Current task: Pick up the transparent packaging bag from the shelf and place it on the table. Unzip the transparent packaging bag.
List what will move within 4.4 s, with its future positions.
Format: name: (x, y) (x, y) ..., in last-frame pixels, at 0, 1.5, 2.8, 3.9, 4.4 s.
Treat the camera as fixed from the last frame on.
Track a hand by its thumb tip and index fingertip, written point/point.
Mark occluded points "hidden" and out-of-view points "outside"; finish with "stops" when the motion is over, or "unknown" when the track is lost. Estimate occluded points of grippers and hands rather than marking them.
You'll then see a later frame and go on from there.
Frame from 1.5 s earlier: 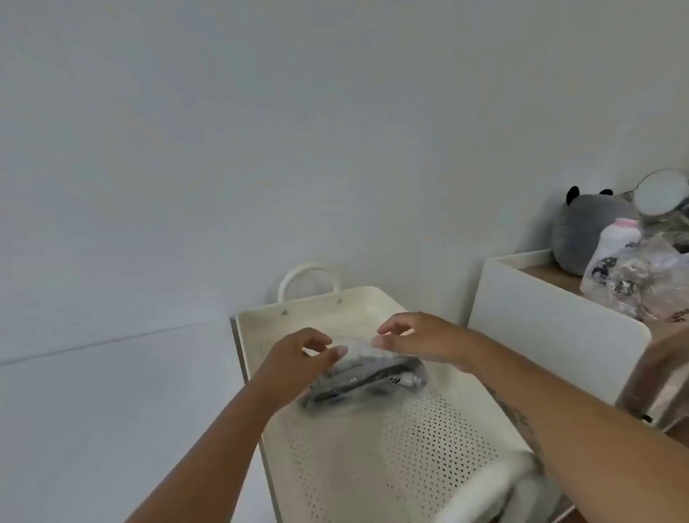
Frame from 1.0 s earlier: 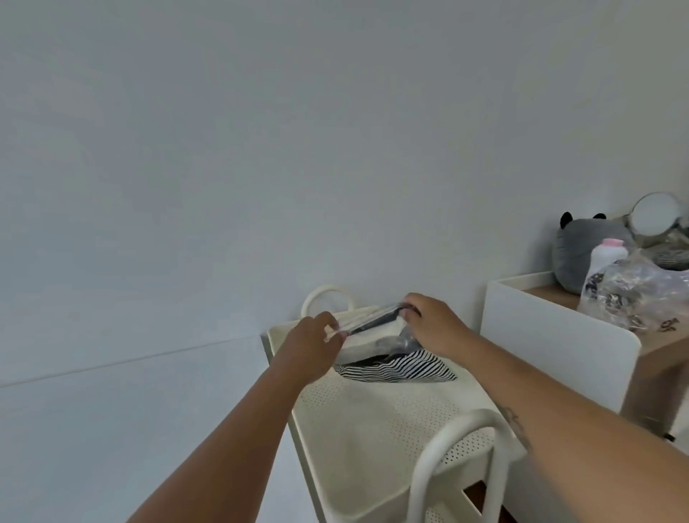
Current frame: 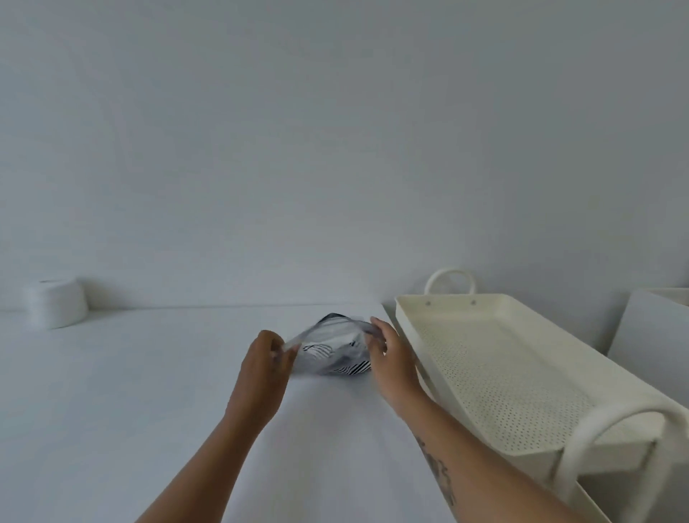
transparent striped zip bag with black seal: (333, 347) (325, 358) (315, 364) (324, 342) (318, 349)
left hand: (293, 345)/(283, 354) (281, 383)/(278, 380) (288, 356)/(289, 353) (271, 340)/(283, 339) (277, 357)/(276, 360)
right hand: (369, 336)/(369, 319) (368, 355)/(376, 353) (345, 356)/(350, 356) (369, 331)/(365, 334) (366, 347)/(363, 340)

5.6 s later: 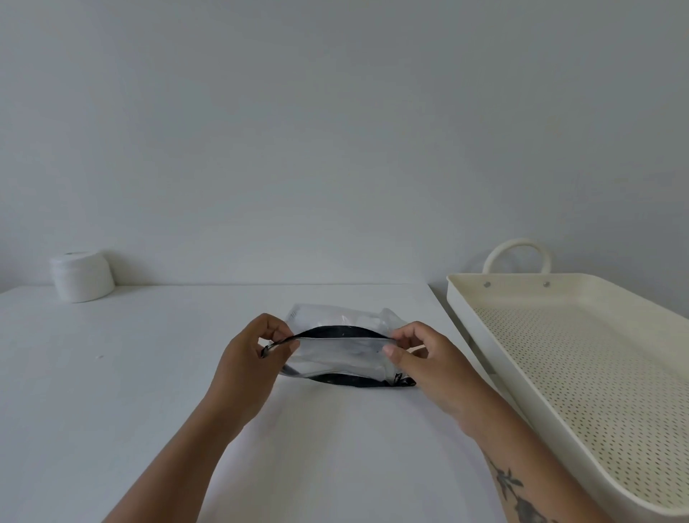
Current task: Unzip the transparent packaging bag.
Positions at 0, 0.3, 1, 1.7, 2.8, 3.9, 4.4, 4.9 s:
transparent striped zip bag with black seal: (342, 346) (349, 345) (350, 324) (347, 330) (337, 328) (328, 330) (322, 330) (322, 338)
left hand: (293, 343)/(289, 343) (300, 337)/(305, 336) (292, 326)/(292, 315) (282, 326)/(286, 324) (292, 339)/(276, 325) (250, 332)/(241, 344) (357, 384)/(353, 321) (308, 337)/(321, 335)
right hand: (385, 344)/(387, 341) (393, 344)/(410, 347) (409, 320)/(409, 324) (408, 329)/(403, 335) (384, 345)/(393, 331) (384, 343)/(386, 349) (373, 343)/(368, 347) (371, 358)/(366, 325)

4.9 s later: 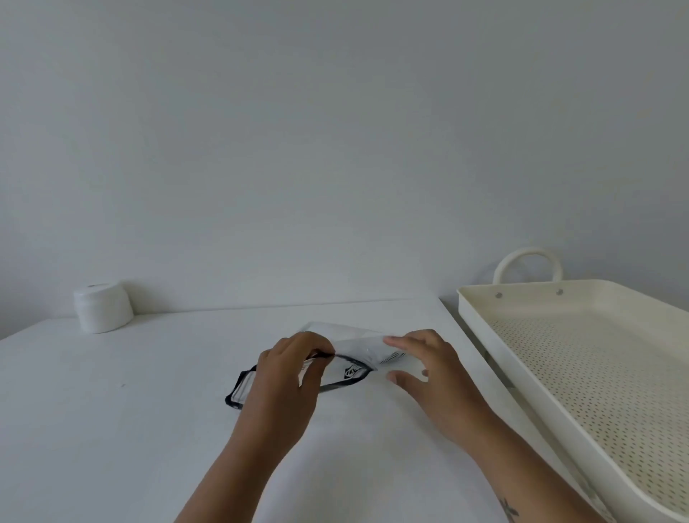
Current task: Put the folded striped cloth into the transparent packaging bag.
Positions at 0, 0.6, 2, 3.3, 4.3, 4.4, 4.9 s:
left hand: (323, 357)/(336, 354) (395, 404)/(374, 353) (355, 366)/(359, 363) (353, 368)/(353, 369) (349, 369)/(350, 367) (352, 371)/(353, 370) (358, 370)/(356, 374)
right hand: (386, 375)/(379, 342) (401, 354)/(397, 360) (363, 362)/(361, 358) (369, 359)/(367, 363) (372, 365)/(373, 355) (374, 366)/(376, 366) (370, 370)/(371, 368)

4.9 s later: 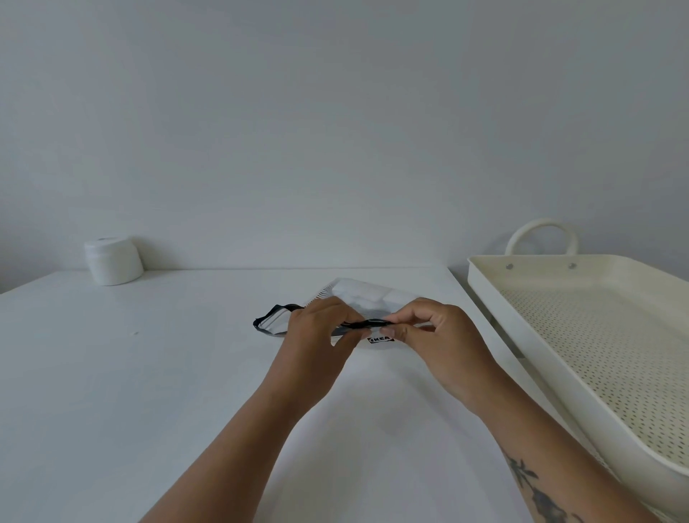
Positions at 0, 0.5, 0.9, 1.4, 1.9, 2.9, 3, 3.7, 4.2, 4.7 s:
transparent striped zip bag with black seal: (353, 310) (358, 308) (361, 308) (366, 312) (366, 310) (375, 314) stops
left hand: (368, 325)/(366, 329) (368, 326)/(367, 326) (356, 330)/(359, 331) (368, 335)/(363, 342) (356, 335)/(355, 342) (372, 342)/(375, 347) stops
right hand: (380, 326)/(381, 324) (386, 323)/(385, 326) (384, 336)/(381, 317) (382, 337)/(383, 342) (395, 335)/(392, 330) (390, 337)/(386, 336) (390, 337)/(387, 339) (388, 344)/(385, 344) (389, 344)/(387, 349) (389, 344)/(387, 349)

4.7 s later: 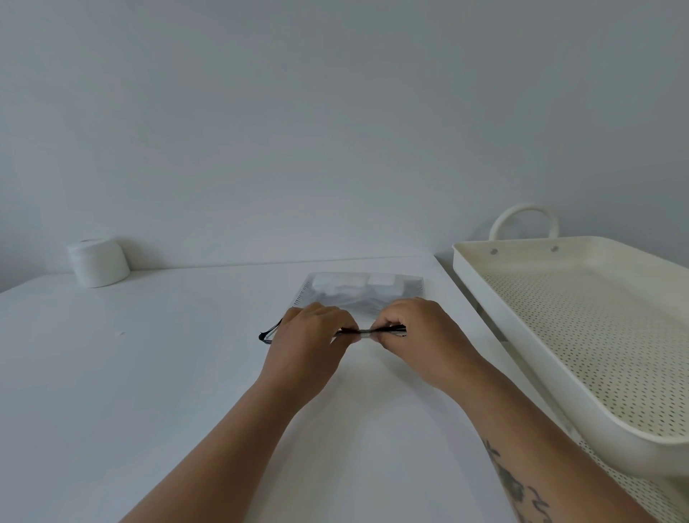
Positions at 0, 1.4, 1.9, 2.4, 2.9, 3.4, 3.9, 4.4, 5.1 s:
transparent striped zip bag with black seal: (360, 304) (365, 302) (363, 302) (366, 302) (362, 303) (369, 307) (378, 307) (378, 312) (372, 319)
left hand: (355, 331)/(357, 336) (357, 328)/(358, 332) (354, 328)/(354, 328) (361, 329)/(363, 330) (358, 327)/(358, 331) (334, 330)/(336, 313) (347, 319)/(345, 316) (349, 332)/(347, 327) (342, 307)/(338, 305)
right hand: (372, 332)/(370, 337) (377, 319)/(375, 327) (380, 325)/(372, 316) (378, 321)/(376, 333) (370, 328)/(367, 332) (383, 321)/(382, 307) (359, 319)/(366, 280) (381, 294)/(384, 302) (374, 305)/(379, 307)

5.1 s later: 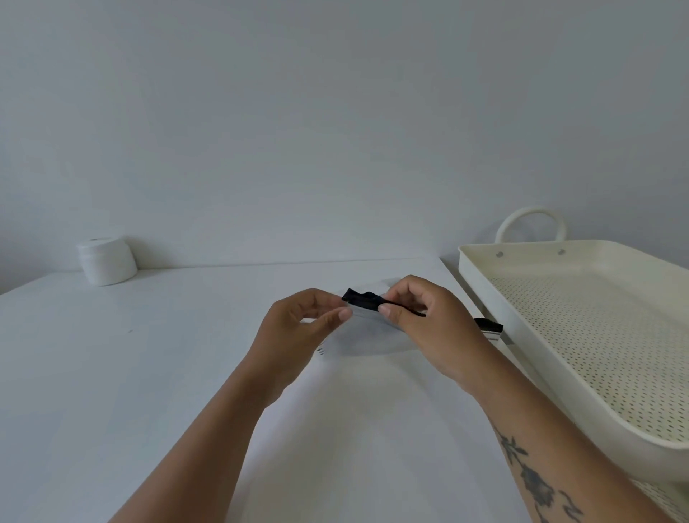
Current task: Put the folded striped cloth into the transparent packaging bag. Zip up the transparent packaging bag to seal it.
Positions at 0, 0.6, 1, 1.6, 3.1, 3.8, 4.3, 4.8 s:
transparent striped zip bag with black seal: (379, 320) (379, 324) (377, 324) (376, 320) (378, 370) (388, 382) stops
left hand: (349, 308)/(345, 306) (346, 305)/(344, 313) (357, 315)/(357, 318) (351, 332)/(347, 315) (359, 353)/(351, 326) (353, 343)/(348, 313) (355, 342)/(349, 323) (345, 339)/(349, 318)
right hand: (381, 306)/(386, 309) (374, 317)/(387, 328) (365, 322)/(378, 329) (368, 339)/(393, 344) (381, 346)/(389, 318) (369, 328)/(371, 304) (376, 336)/(372, 314) (388, 335)/(383, 312)

